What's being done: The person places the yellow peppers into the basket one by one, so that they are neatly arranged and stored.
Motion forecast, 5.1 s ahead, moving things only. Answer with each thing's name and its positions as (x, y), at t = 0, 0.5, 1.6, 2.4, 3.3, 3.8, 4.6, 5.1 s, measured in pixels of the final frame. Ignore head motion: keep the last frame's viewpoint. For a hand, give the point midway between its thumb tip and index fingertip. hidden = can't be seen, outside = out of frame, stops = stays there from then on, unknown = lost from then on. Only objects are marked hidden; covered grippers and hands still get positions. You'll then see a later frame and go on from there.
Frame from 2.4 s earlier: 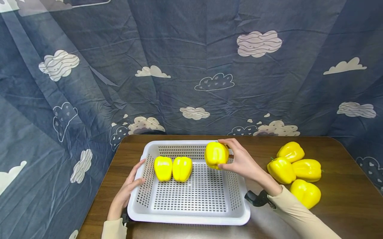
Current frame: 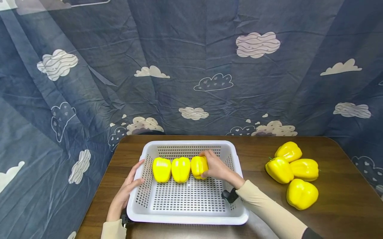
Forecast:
right hand: (206, 165) (206, 164) (214, 159) (229, 158) (259, 160) (271, 161) (282, 162) (277, 165)

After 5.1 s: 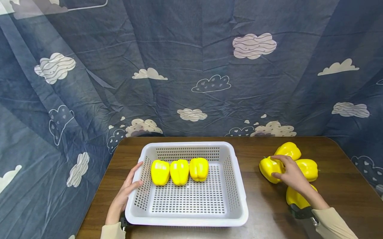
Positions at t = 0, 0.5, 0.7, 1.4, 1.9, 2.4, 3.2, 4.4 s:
yellow bell pepper: (272, 169) (262, 166) (262, 166) (260, 165) (255, 162) (250, 160) (239, 162) (212, 170)
right hand: (276, 166) (268, 167) (268, 167) (265, 165) (261, 161) (258, 158) (246, 159) (220, 168)

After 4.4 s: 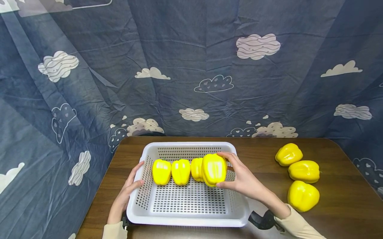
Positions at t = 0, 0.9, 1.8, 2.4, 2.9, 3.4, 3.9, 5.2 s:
yellow bell pepper: (214, 170) (179, 184) (162, 194) (157, 198) stops
right hand: (221, 168) (187, 182) (169, 191) (164, 194) (163, 196) (166, 194) (179, 184) (222, 163)

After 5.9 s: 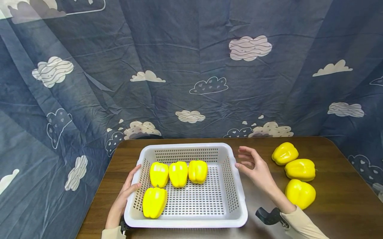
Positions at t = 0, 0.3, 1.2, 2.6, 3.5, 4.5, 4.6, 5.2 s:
yellow bell pepper: (285, 153) (285, 153) (285, 153) (283, 153) (270, 157) (265, 158) (264, 157) (255, 155)
right hand: (242, 155) (252, 152) (275, 151) (287, 151) (274, 157) (269, 157) (268, 156) (261, 154)

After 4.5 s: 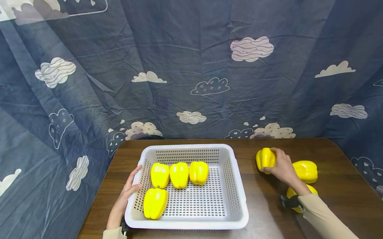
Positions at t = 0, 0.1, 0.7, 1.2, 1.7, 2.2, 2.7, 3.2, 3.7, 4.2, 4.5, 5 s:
yellow bell pepper: (266, 159) (265, 159) (257, 157) (248, 157) (238, 160) (227, 165) (214, 177) (198, 189) (182, 198) (177, 201) stops
right hand: (271, 158) (270, 157) (262, 155) (255, 156) (246, 159) (235, 162) (220, 173) (205, 186) (189, 195) (185, 197) (185, 198) (185, 201)

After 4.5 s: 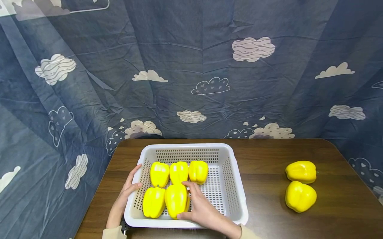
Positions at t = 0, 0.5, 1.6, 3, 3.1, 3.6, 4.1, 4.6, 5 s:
yellow bell pepper: (300, 197) (300, 197) (300, 197) (300, 197) (300, 197) (298, 196) (288, 194) (283, 193) (279, 191)
right hand: (185, 197) (185, 200) (221, 176) (279, 172) (282, 172) (293, 176) (286, 175) (281, 181) (276, 185)

